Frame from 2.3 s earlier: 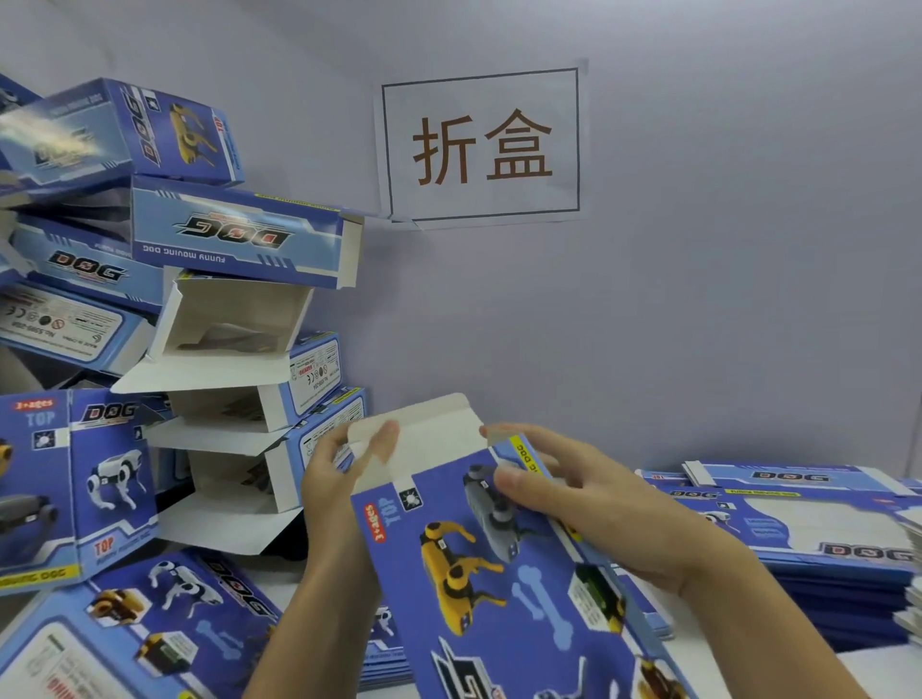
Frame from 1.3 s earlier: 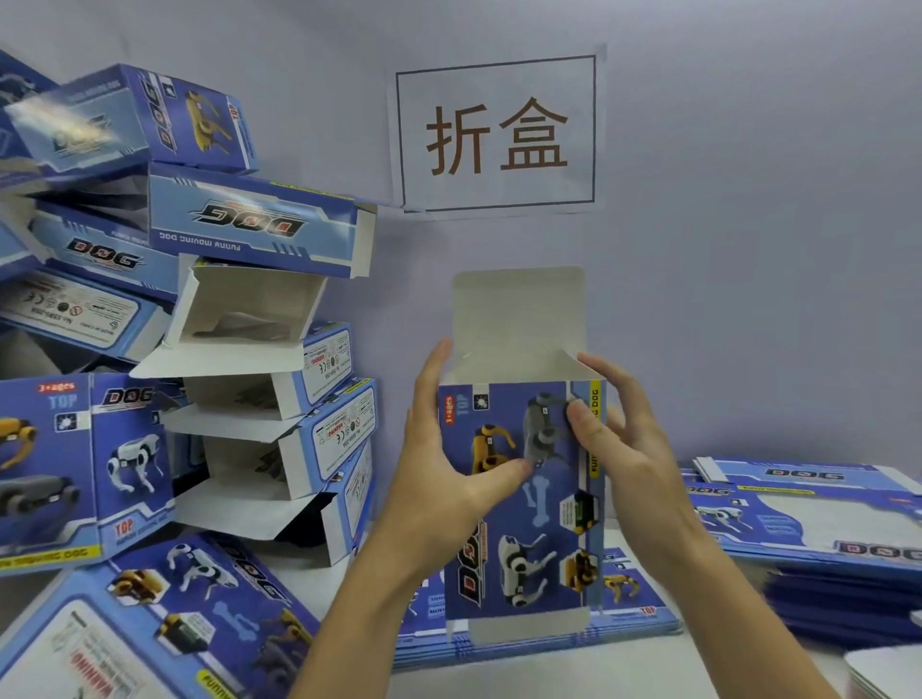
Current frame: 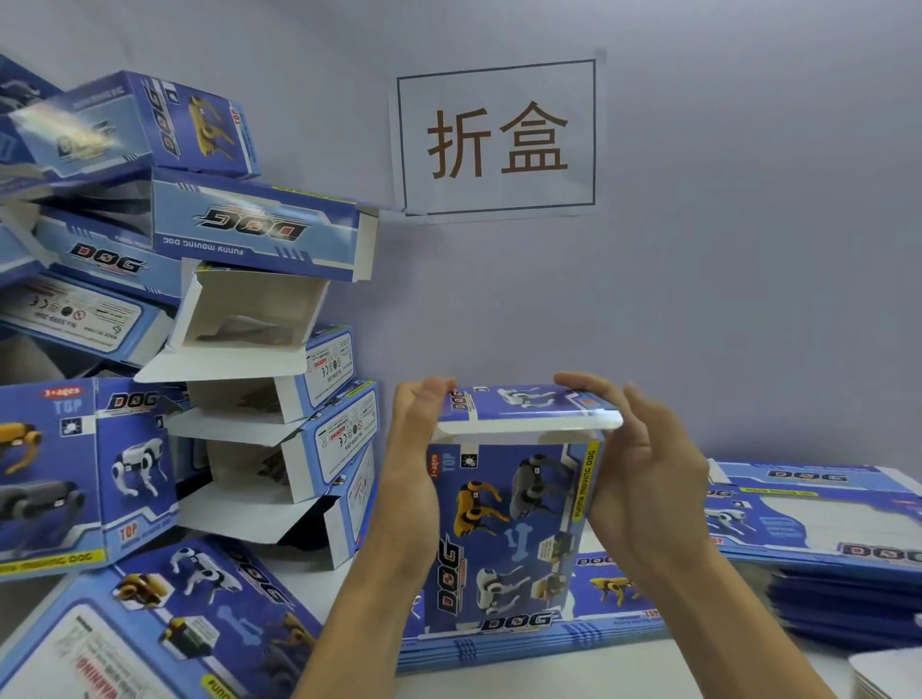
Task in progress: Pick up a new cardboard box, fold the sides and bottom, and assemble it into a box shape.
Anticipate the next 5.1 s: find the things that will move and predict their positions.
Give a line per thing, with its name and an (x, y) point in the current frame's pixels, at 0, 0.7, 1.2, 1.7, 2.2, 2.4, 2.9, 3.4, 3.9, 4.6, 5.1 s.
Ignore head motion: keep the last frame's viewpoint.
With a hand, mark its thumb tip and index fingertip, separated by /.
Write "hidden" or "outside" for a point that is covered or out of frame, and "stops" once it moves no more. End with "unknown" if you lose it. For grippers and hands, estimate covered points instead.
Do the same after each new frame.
left hand: (467, 387)/(468, 392) (466, 399)/(471, 394) (469, 409)/(476, 408) (498, 440)/(476, 408) (482, 404)/(465, 399) (491, 405)/(466, 398) (474, 410)/(481, 405) (475, 421)/(480, 422) (481, 420)/(488, 407) (486, 409)/(502, 397) (477, 409)/(504, 392)
right hand: (609, 397)/(553, 385) (577, 389)/(548, 383) (567, 407)/(553, 398) (539, 406)/(544, 402) (542, 405)/(539, 405) (550, 401)/(540, 400) (553, 423)/(553, 406) (561, 443)/(560, 420) (564, 438)/(559, 418) (557, 426)/(558, 375) (555, 428)/(568, 362)

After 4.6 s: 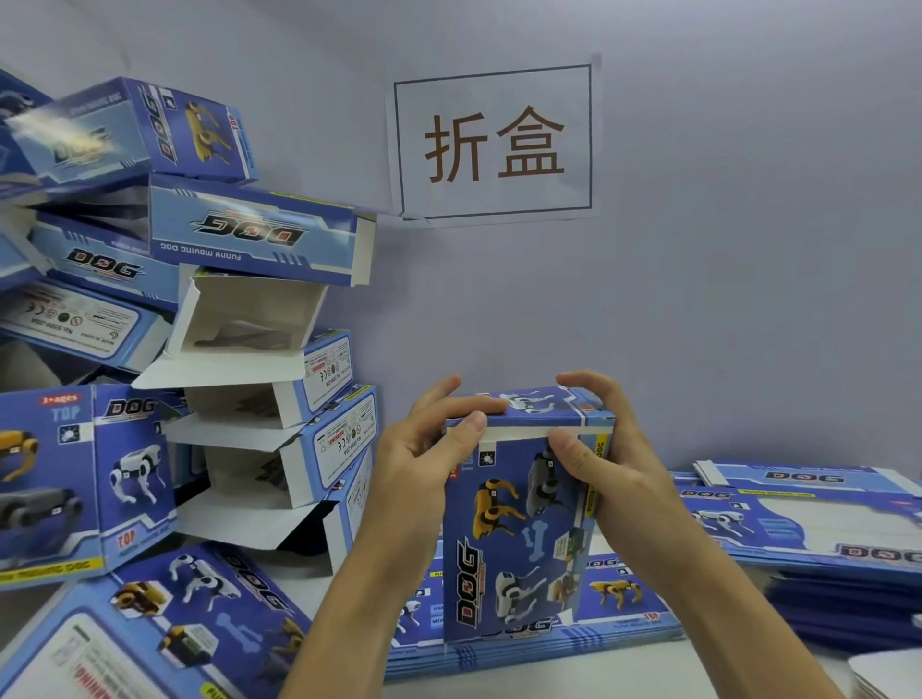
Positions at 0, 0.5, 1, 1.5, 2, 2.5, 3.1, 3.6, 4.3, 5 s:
blue robot dog toy box: (519, 519) (523, 520) (523, 518) (512, 513) (515, 512) (508, 506) (470, 455) (485, 410) (487, 546) (519, 587)
left hand: (485, 414)/(501, 401) (476, 414)/(502, 396) (493, 438)/(502, 410) (489, 446)/(486, 401) (489, 442)/(492, 420) (464, 425)/(465, 405) (386, 395)/(368, 377) (395, 412)/(381, 430) (421, 415)/(406, 398) (479, 480)/(461, 446)
right hand: (555, 430)/(556, 379) (553, 432)/(566, 366) (554, 442)/(565, 364) (554, 427)/(548, 409) (565, 431)/(564, 424) (539, 430)/(547, 383) (549, 417)/(574, 390) (473, 450)/(457, 485) (520, 562)/(505, 468) (519, 507)/(550, 441)

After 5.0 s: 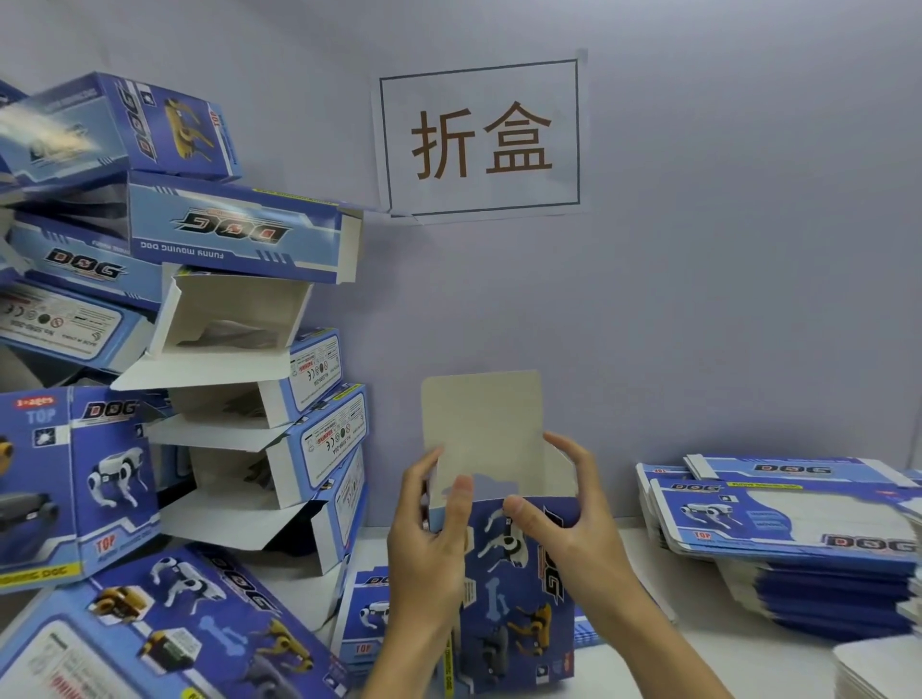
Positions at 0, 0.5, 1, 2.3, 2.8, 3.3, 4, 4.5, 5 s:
blue robot dog toy box: (507, 584) (509, 588) (509, 594) (504, 592) (552, 580) (578, 593) (570, 613) (568, 545) (560, 433)
left hand: (466, 477)/(449, 443) (436, 487)/(455, 477) (444, 488)/(438, 447) (412, 466)/(437, 462) (430, 424)/(465, 434) (469, 473)/(471, 479) (475, 464)/(481, 465) (482, 444)/(493, 451) (494, 482)/(482, 462)
right hand: (507, 503)/(538, 437) (584, 452)/(540, 437) (531, 480)/(538, 430) (550, 461)/(537, 455) (569, 424)/(529, 454) (541, 443)/(520, 439) (528, 468)/(511, 460) (677, 403)/(672, 401) (709, 430)/(707, 427)

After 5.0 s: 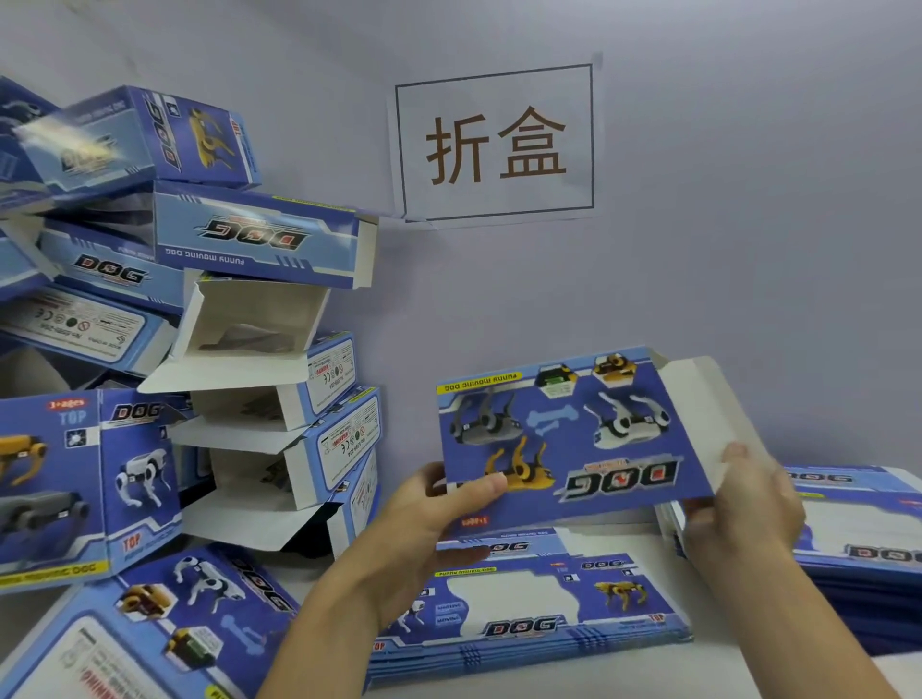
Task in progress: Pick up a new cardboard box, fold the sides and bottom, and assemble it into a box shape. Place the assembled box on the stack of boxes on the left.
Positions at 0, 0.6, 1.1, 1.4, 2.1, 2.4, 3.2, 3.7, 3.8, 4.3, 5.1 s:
blue robot dog toy box: (576, 440) (654, 301) outside outside stops
blue robot dog toy box: (519, 594) (519, 594) (519, 594) (519, 594) (507, 579) (499, 512) (530, 466) (503, 467) (500, 476) (445, 461) hidden
left hand: (510, 488)/(497, 467) (563, 314)/(554, 365) (455, 106)/(440, 128) (524, 500)/(516, 468) (512, 602)/(493, 608) (466, 518)/(477, 523) (453, 460)/(420, 421) (522, 467)/(439, 413) (561, 490)/(483, 417) (470, 439)/(378, 414) (505, 437)/(458, 396)
right hand: (728, 438)/(724, 434) (610, 562)/(590, 547) (579, 603)/(566, 584) (559, 582)/(553, 551) (523, 588)/(523, 549) (562, 533)/(607, 464) (611, 457)/(599, 436) (559, 447)/(574, 417) (542, 453)/(554, 417) (527, 441)/(544, 382) (584, 468)/(586, 410)

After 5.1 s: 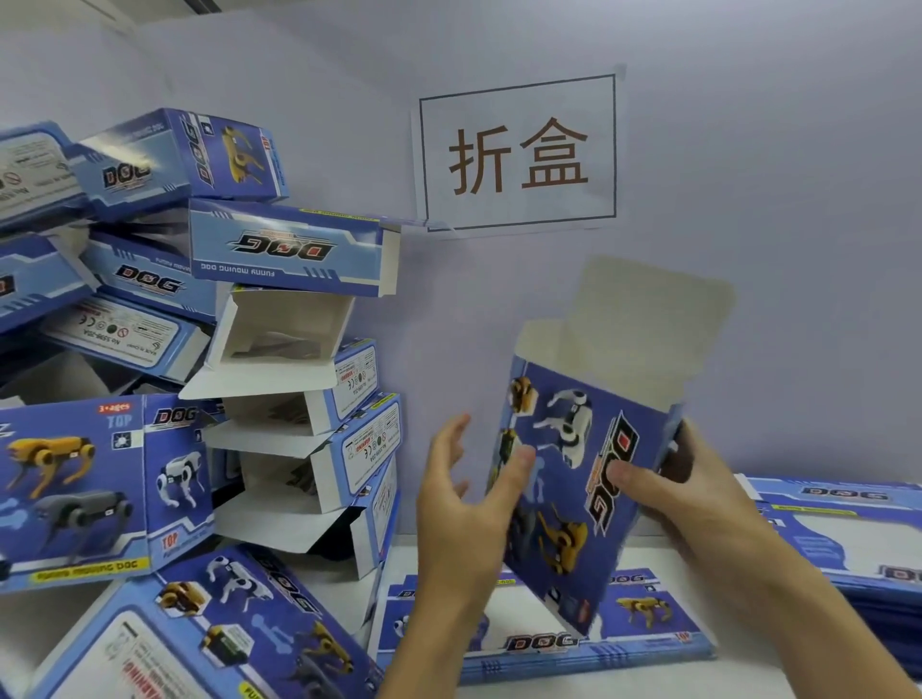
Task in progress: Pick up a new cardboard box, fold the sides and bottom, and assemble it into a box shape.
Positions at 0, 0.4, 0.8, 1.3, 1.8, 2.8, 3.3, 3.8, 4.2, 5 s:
blue robot dog toy box: hidden (556, 533) (565, 538) (553, 545) (544, 544) (571, 555) (563, 558) (547, 545) (533, 551) (600, 602)
left hand: (529, 447)/(482, 405) (521, 444)/(506, 406) (540, 440)/(477, 386) (546, 443)/(517, 407) (453, 424)/(473, 422) (465, 420)/(466, 368) (483, 429)/(491, 381) (429, 416)/(466, 423) (416, 401)/(430, 369) (468, 482)/(477, 473)
right hand: (610, 481)/(610, 422) (598, 441)/(607, 372) (585, 434)/(618, 367) (580, 434)/(601, 389) (602, 405)/(555, 389) (593, 421)/(577, 379) (594, 411)/(613, 348) (618, 433)/(576, 441) (567, 457)/(597, 345) (607, 425)/(550, 453)

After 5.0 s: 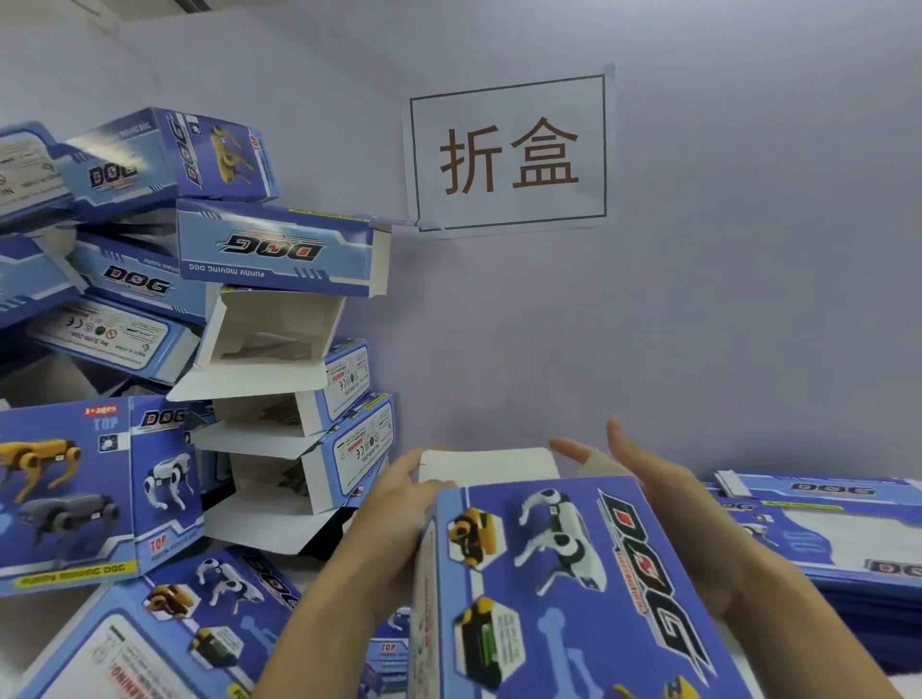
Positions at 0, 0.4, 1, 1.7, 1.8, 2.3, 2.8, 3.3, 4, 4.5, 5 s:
blue robot dog toy box: (569, 598) (597, 621) (582, 631) (586, 547) (584, 504) (531, 544) (537, 539) (516, 537) (522, 557) (517, 552) (510, 551)
left hand: (459, 481)/(468, 472) (496, 493)/(493, 494) (490, 501)/(483, 496) (404, 437)/(406, 439) (428, 430)/(438, 433) (530, 456)/(457, 371) (521, 454)/(488, 402) (440, 405)/(449, 431) (450, 431)/(461, 401) (477, 437)/(479, 425) (492, 434)/(473, 425)
right hand: (595, 423)/(539, 452) (543, 497)/(538, 480) (539, 509)/(528, 494) (610, 432)/(585, 411) (634, 416)/(614, 390) (562, 464)/(572, 394) (570, 439)/(573, 390) (561, 418)/(540, 410) (564, 437)/(552, 405) (542, 434)/(535, 421) (543, 437)/(531, 421)

